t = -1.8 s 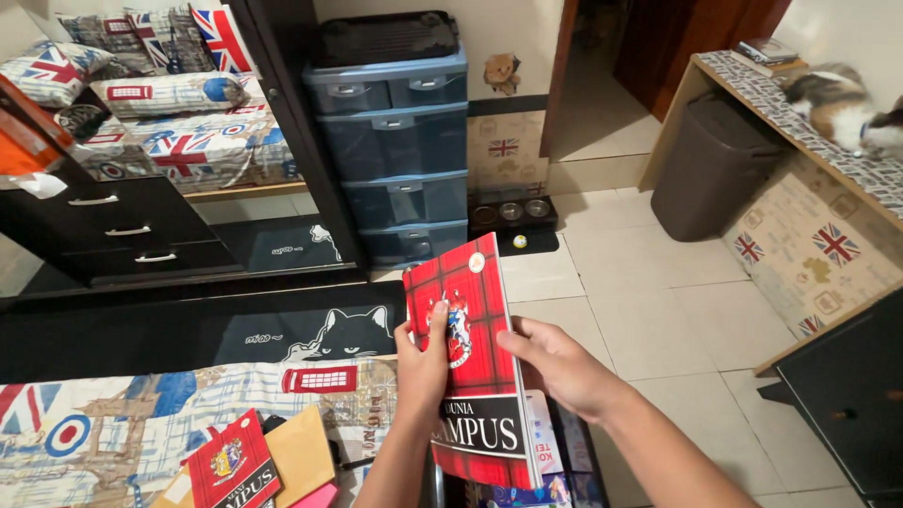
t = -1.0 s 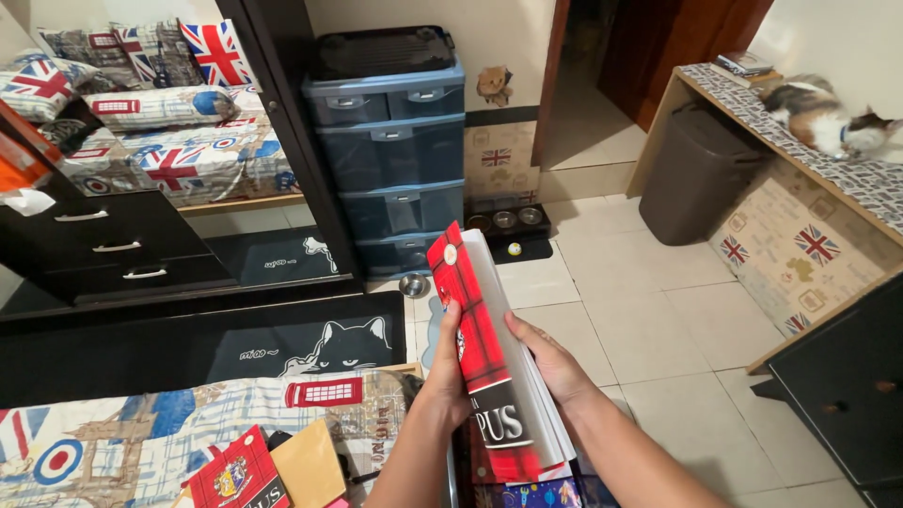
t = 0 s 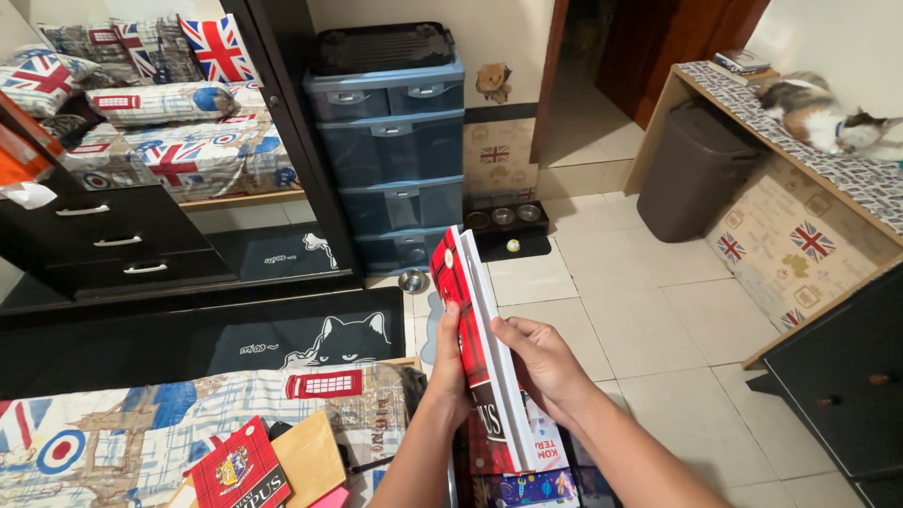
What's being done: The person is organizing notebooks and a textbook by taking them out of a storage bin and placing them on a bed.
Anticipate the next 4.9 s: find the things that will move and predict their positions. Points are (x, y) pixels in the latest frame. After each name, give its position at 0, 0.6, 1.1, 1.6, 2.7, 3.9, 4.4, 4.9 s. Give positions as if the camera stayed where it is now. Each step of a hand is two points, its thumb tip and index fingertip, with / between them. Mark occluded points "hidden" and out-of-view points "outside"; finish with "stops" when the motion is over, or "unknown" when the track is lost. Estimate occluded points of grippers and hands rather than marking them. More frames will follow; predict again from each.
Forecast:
red plaid Dunia Campus notebook: (474, 353) (469, 349) (488, 354) (535, 343) (595, 312) (547, 334) (509, 367) (428, 387)
red plaid Dunia Campus notebook: hidden hidden hidden hidden hidden hidden (408, 337) (334, 400)
left hand: (446, 305)/(475, 308) (449, 310)/(503, 319) (477, 310)/(437, 309) (514, 300)/(474, 294) (574, 285)/(549, 295) (558, 319)/(479, 325) (471, 352)/(439, 341) (361, 415)/(354, 403)
right hand: (497, 322)/(484, 339) (500, 322)/(481, 337) (520, 338)/(505, 346) (573, 321)/(552, 326) (641, 301)/(623, 310) (587, 326)/(573, 306) (533, 320)/(516, 315) (465, 355)/(453, 358)

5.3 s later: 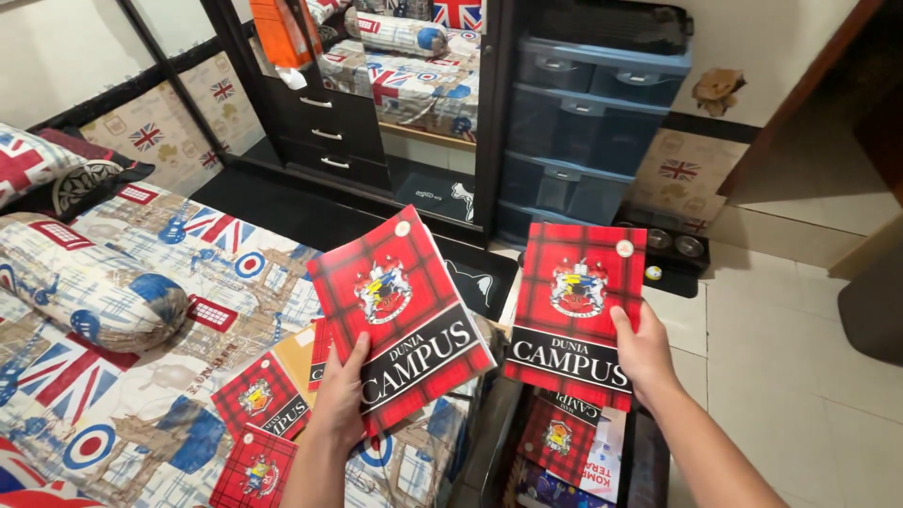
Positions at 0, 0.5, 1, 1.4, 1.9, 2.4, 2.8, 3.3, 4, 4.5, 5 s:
red plaid Dunia Campus notebook: (576, 310) (536, 305) (511, 332) (517, 335) (527, 333) (541, 349) (524, 344) (540, 353) (587, 318) (529, 353) (446, 364)
red plaid Dunia Campus notebook: (401, 317) (384, 322) (416, 333) (415, 340) (422, 335) (402, 329) (409, 313) (430, 333) (392, 368) (438, 422) (321, 458)
left hand: (364, 331)/(365, 325) (353, 336)/(373, 335) (377, 334)/(365, 327) (375, 338)/(357, 329) (382, 331)/(371, 322) (360, 328)/(353, 322) (365, 314)/(363, 305) (389, 326)/(382, 319) (360, 394)/(378, 392) (411, 474)/(391, 452) (304, 498)/(254, 504)
right hand: (615, 308)/(611, 300) (562, 305)/(555, 300) (546, 312)/(546, 309) (546, 311)/(547, 304) (557, 316)/(553, 312) (577, 331)/(576, 327) (554, 317)/(557, 313) (569, 328)/(567, 323) (612, 321)/(596, 319) (573, 338)/(555, 319) (494, 364)/(480, 343)

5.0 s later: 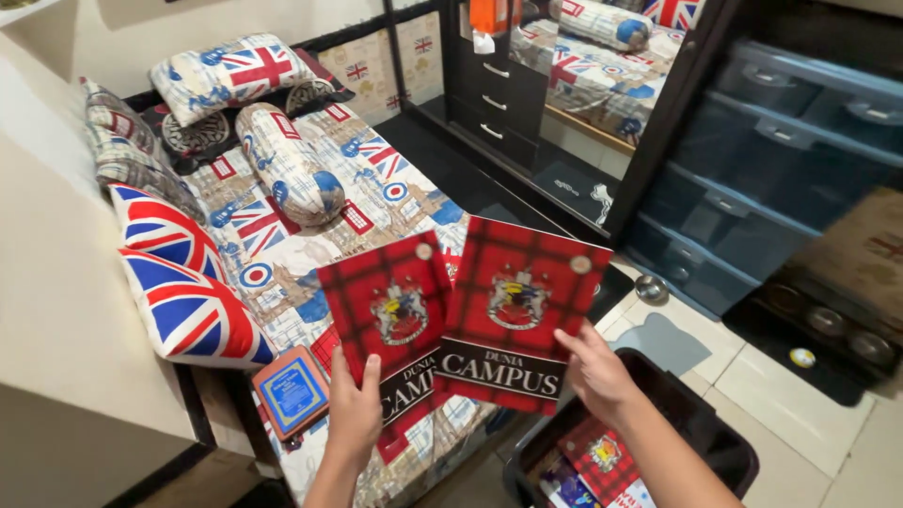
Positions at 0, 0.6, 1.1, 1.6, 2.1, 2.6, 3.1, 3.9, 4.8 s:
red plaid Dunia Campus notebook: (516, 313) (392, 321) (369, 323) (398, 336) (451, 337) (443, 293) (450, 307) (445, 300) (445, 300)
red plaid Dunia Campus notebook: (395, 332) (307, 303) (289, 316) (357, 382) (385, 348) (362, 314) (370, 336) (360, 367) (360, 367)
left hand: (373, 356)/(341, 343) (328, 316)/(325, 302) (306, 321)/(317, 312) (347, 334)/(357, 335) (371, 368)/(371, 365) (364, 345)/(358, 335) (366, 367)/(362, 375) (299, 310)/(306, 312) (358, 271)/(370, 267)
right hand: (558, 331)/(553, 312) (419, 315)/(422, 303) (394, 337)/(403, 327) (429, 339)/(429, 337) (475, 335)/(475, 333) (459, 305)/(462, 290) (478, 327)/(482, 323) (470, 266)/(457, 277) (571, 294)/(546, 294)

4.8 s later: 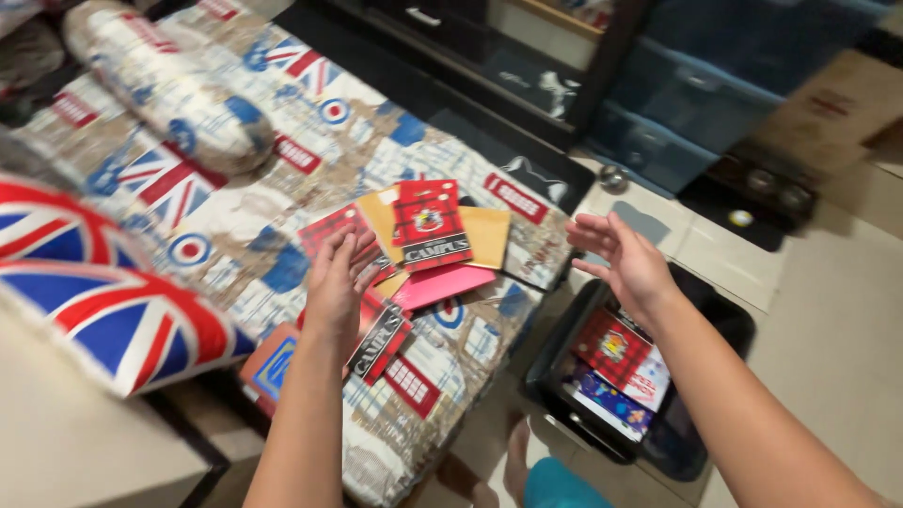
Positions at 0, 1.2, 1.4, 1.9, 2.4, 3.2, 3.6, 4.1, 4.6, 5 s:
left hand: (349, 237)/(355, 227) (652, 263)/(639, 252) (681, 276)/(663, 265) (706, 270)/(688, 260) (704, 245)/(691, 239) (679, 275)/(675, 275) (655, 300)/(649, 298) (645, 334)/(642, 314) (632, 334)/(631, 315) (627, 332)/(626, 319)
right hand: (616, 215)/(579, 219) outside/(874, 317) outside outside outside (879, 453)/(838, 432) (822, 450)/(792, 435) (745, 402)/(736, 399) (674, 388)/(687, 390) (652, 390)/(673, 394)

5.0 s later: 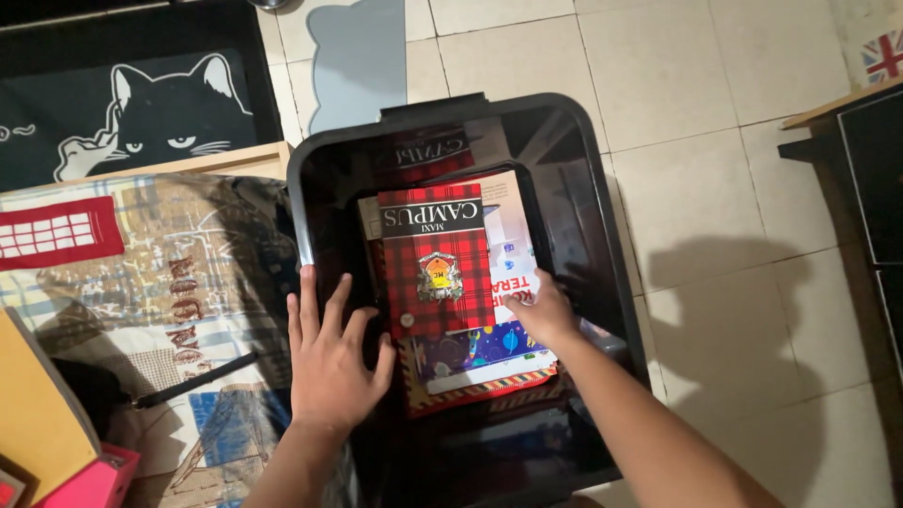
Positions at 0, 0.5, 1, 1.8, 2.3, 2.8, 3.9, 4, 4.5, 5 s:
white Komputer Terapan textbook: (505, 257) (502, 256) (498, 259) (541, 250) (566, 384) (515, 287) outside outside outside outside
left hand: (384, 339)/(370, 315) (381, 336)/(368, 318) (381, 334)/(370, 326) (429, 326)/(401, 283) (557, 440)/(557, 365) unknown
right hand: (506, 300)/(534, 272) (506, 299)/(541, 272) (513, 301)/(516, 287) (622, 295)/(619, 269) outside/(720, 425) unknown

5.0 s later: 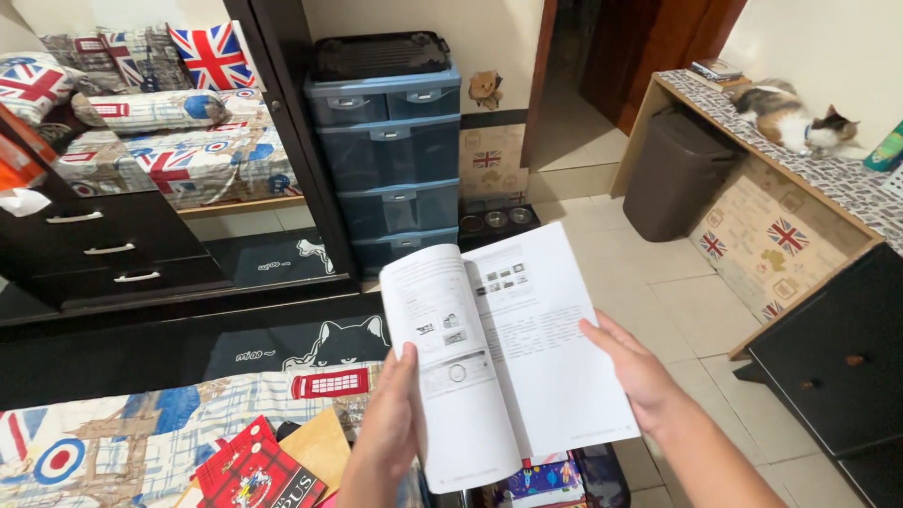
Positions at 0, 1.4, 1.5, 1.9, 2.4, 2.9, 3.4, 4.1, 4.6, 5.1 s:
white Komputer Terapan textbook: (494, 360) (593, 278) (600, 274) (613, 275) (621, 289) (617, 317) (611, 326) (598, 330) stops
left hand: (412, 347)/(434, 341) (487, 260)/(494, 260) (493, 257)/(500, 256) (515, 250)/(516, 253) (520, 268)/(522, 268) (509, 301)/(512, 299) (510, 306)/(513, 307) (519, 311)/(524, 309) (546, 308)/(556, 309) (563, 304)/(571, 306)
right hand: (585, 325)/(567, 313) (710, 255)/(678, 248) (716, 250)/(683, 245) (725, 250)/(693, 245) (734, 265)/(703, 259) (727, 294)/(696, 286) (721, 302)/(694, 294) (695, 313)/(671, 302) (681, 312)/(651, 309) (678, 309)/(645, 309)

